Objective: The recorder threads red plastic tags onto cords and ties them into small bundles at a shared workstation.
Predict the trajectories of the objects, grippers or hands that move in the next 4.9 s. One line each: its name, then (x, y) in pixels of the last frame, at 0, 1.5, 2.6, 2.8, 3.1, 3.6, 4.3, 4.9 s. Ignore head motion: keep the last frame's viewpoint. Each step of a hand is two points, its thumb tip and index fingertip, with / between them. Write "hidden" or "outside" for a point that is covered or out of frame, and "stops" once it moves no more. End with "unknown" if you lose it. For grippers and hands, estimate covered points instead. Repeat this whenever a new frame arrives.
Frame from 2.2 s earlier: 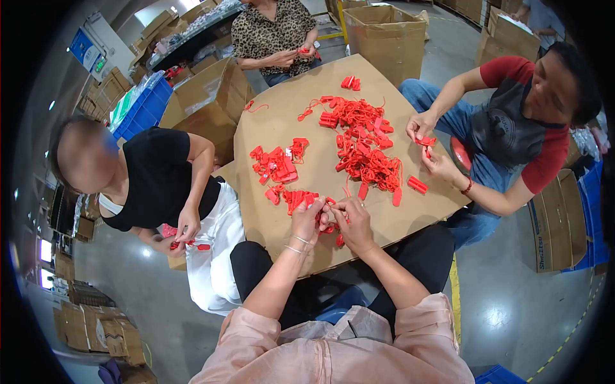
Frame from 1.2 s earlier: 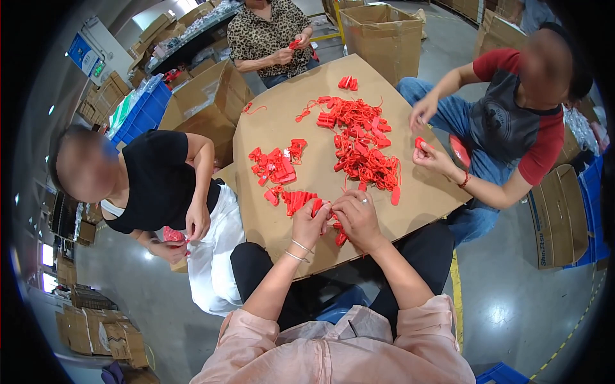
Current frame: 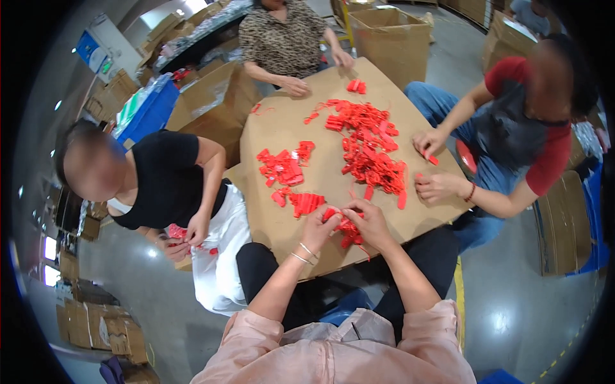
red plastic tag with cord: (331, 215) (333, 227) (327, 205) (344, 206) (342, 201) (340, 196) (331, 172) (321, 213)
left hand: (339, 216)/(340, 216) (340, 223)/(347, 224) (337, 202)/(337, 196) (346, 207)/(342, 197) (348, 206)/(345, 201) (343, 196)/(341, 196) (334, 174)/(334, 171) (324, 218)/(326, 215)
right hand: (349, 212)/(346, 209) (366, 198)/(364, 197) (359, 204)/(360, 202) (360, 204)/(359, 199) (355, 205)/(352, 202) (346, 226)/(344, 223) (350, 216)/(348, 202) (358, 211)/(352, 206)

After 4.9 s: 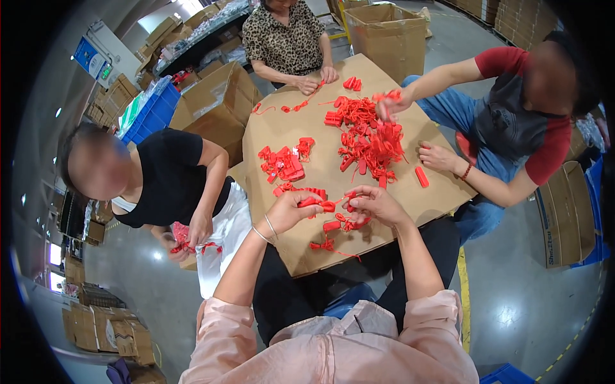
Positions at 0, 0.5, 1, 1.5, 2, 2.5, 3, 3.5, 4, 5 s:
red plastic tag with cord: (316, 204) (327, 220) (324, 207) (294, 166) (320, 154) stops
red plastic tag with cord: (332, 226) (332, 226) (332, 226) (332, 226) (329, 225) (314, 227) (340, 209) (336, 212) (342, 211) (348, 221)
left hand: (321, 210)/(322, 206) (333, 229)/(330, 223) (331, 216)/(333, 214) (289, 170)/(296, 175) (328, 231)/(321, 225) (315, 233)/(307, 228) (350, 211)/(348, 204) (344, 209)/(346, 214) (350, 206)/(354, 209) (345, 208)/(346, 213)
right hand: (354, 201)/(348, 196) (340, 208)/(344, 210) (338, 206)/(338, 209) (357, 200)/(358, 199) (354, 213)/(354, 209) (357, 198)/(355, 199) (354, 205)/(352, 202) (359, 219)/(367, 211) (363, 218)/(370, 217) (372, 203)/(366, 198)

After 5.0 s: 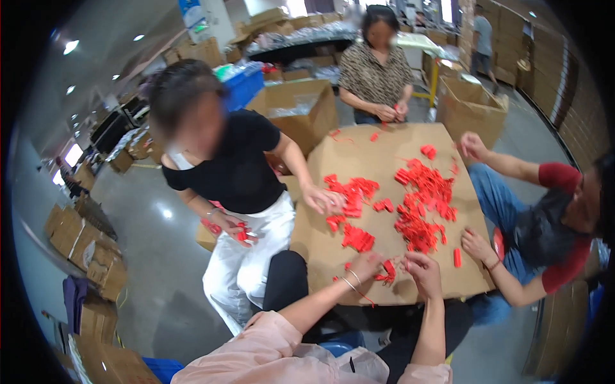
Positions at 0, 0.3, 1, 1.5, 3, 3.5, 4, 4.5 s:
red plastic tag with cord: (384, 269) (363, 265) (373, 266) (375, 269) (383, 263) (386, 269) (391, 270) (383, 269)
left hand: (380, 256)/(379, 261) (367, 259)/(371, 254) (369, 271)/(377, 264) (372, 271)/(380, 266) (385, 262)/(390, 253) (390, 261)/(393, 262) (385, 263)/(386, 267) (385, 262)/(385, 268)
right hand: (410, 261)/(406, 255) (402, 253)/(401, 252) (385, 269)/(385, 267) (385, 272)/(385, 271) (390, 267)/(393, 267) (403, 259)/(402, 255) (413, 254)/(413, 250) (395, 268)/(395, 266)

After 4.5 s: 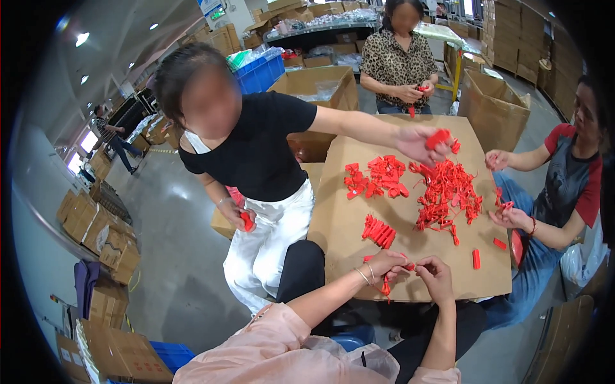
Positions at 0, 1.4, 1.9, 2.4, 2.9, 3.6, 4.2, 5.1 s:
red plastic tag with cord: (406, 267) (414, 247) (414, 250) (415, 255) (418, 252) (409, 262) (404, 264) (402, 273)
left hand: (408, 260)/(408, 266) (407, 240)/(411, 246) (415, 249)/(417, 255) (415, 249)/(415, 255) (415, 256)/(417, 252) (408, 258)/(407, 255) (402, 257)/(401, 258) (408, 262)/(404, 270)
right hand: (419, 267)/(418, 265) (418, 255)/(420, 253) (421, 258)/(423, 255) (418, 259)/(421, 256) (422, 258)/(424, 257) (413, 254)/(411, 254) (408, 260)/(407, 258) (412, 258)/(411, 256)

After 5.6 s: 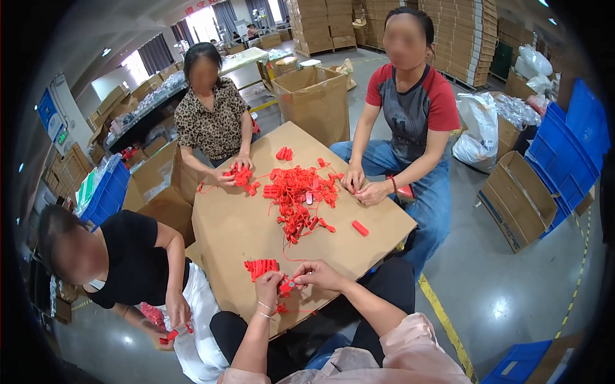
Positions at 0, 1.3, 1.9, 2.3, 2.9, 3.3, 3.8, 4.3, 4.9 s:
red plastic tag with cord: (286, 285) (301, 273) (297, 259) (296, 262) (292, 257) (276, 260) (298, 281) (297, 285) (266, 253)
left hand: (280, 270)/(284, 278) (285, 269)/(294, 272) (288, 260)/(292, 260) (289, 264)/(290, 262) (290, 260)/(289, 256) (274, 265)/(273, 261) (283, 292)/(281, 290) (295, 289)/(293, 288) (258, 255)/(260, 255)
right hand: (297, 277)/(295, 276) (309, 254)/(305, 252) (304, 259)/(305, 256) (300, 264)/(300, 258) (302, 278)/(295, 267) (310, 287)/(305, 282) (305, 269)/(307, 267) (296, 281)/(298, 276) (297, 279)/(297, 277)

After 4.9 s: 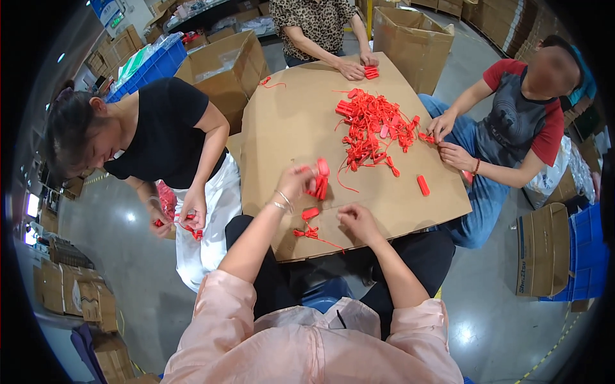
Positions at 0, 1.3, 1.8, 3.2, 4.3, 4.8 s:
red plastic tag with cord: (320, 171) (317, 102) stops
red cord bundle: (307, 232) (357, 204) (301, 171) (308, 130) stops
red plastic sleeve: hidden hidden (321, 195) (321, 198) (334, 220) (332, 221)
left hand: (314, 170)/(316, 170) (322, 198)/(319, 191) (304, 173)/(296, 172) (288, 145)/(289, 150) (311, 218)/(320, 217) (314, 222)/(324, 217)
right hand: (343, 211)/(343, 210) (370, 198)/(365, 194) (337, 207)/(337, 206) (324, 204)/(324, 201) (326, 221)/(329, 218) (326, 222)/(328, 219)

